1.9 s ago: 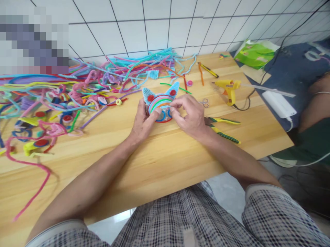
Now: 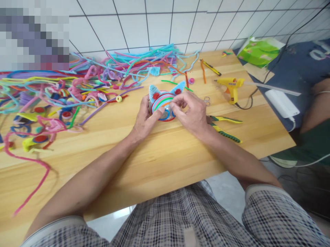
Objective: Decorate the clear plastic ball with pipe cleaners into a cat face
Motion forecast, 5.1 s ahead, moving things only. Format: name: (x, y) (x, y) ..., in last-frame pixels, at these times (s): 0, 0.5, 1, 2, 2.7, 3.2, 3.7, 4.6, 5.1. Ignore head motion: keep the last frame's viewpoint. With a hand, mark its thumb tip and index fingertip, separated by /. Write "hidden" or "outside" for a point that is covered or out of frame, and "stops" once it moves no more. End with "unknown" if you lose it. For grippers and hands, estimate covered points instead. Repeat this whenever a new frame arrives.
right hand: (171, 104)/(173, 107) (170, 102)/(172, 106) (168, 103)/(171, 103) (169, 104)/(172, 104) (167, 103)/(175, 94) (167, 103)/(172, 95) (167, 103)/(172, 95) (168, 105)/(174, 97) (170, 104)/(177, 97)

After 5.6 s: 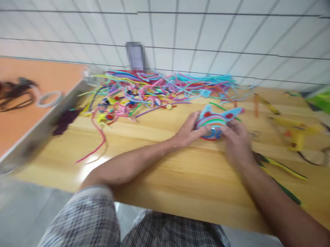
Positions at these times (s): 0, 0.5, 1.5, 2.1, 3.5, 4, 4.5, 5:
pipe cleaner cat-face ball: (213, 126) (210, 126) (209, 126) (208, 126) (208, 126) (208, 126) (209, 126) (206, 123)
left hand: (211, 127)/(206, 115) (210, 127)/(205, 115) (210, 125)/(203, 115) (209, 124)/(204, 115) (211, 126)/(204, 114) (211, 126)/(204, 116) (210, 124)/(204, 116) (192, 113)/(192, 109)
right hand: (215, 126)/(221, 121) (215, 125)/(221, 122) (219, 123)/(221, 120) (217, 123)/(220, 121) (215, 124)/(218, 120) (216, 124)/(217, 120) (216, 124)/(218, 120) (212, 130)/(214, 117)

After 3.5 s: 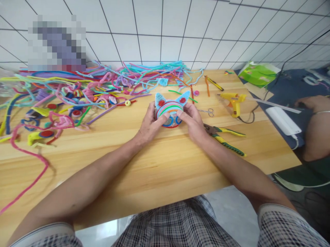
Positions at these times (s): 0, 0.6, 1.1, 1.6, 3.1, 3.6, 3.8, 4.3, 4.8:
left hand: (170, 114)/(164, 103) (170, 113)/(165, 105) (168, 112)/(165, 104) (149, 104)/(152, 100) (143, 95)/(144, 109) (155, 100)/(146, 107) (152, 98)/(144, 110) (173, 122)/(160, 102) (173, 122)/(160, 102)
right hand: (174, 110)/(179, 106) (175, 110)/(179, 106) (175, 110)/(179, 106) (172, 116)/(176, 103) (171, 116)/(175, 104) (171, 117)/(174, 103) (171, 117)/(174, 103) (172, 116)/(174, 103) (174, 114)/(173, 101)

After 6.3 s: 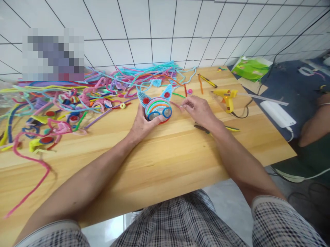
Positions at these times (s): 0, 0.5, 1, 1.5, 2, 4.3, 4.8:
tiny light blue pipe cleaner piece: (183, 106) (165, 110) (163, 111) (164, 112) (166, 113) hidden hidden
right hand: (184, 107)/(180, 107) (166, 109)/(167, 110) (166, 111)/(167, 113) (169, 112)/(168, 114) (168, 113)/(169, 112) (224, 104)/(232, 102) (222, 100)/(223, 101)

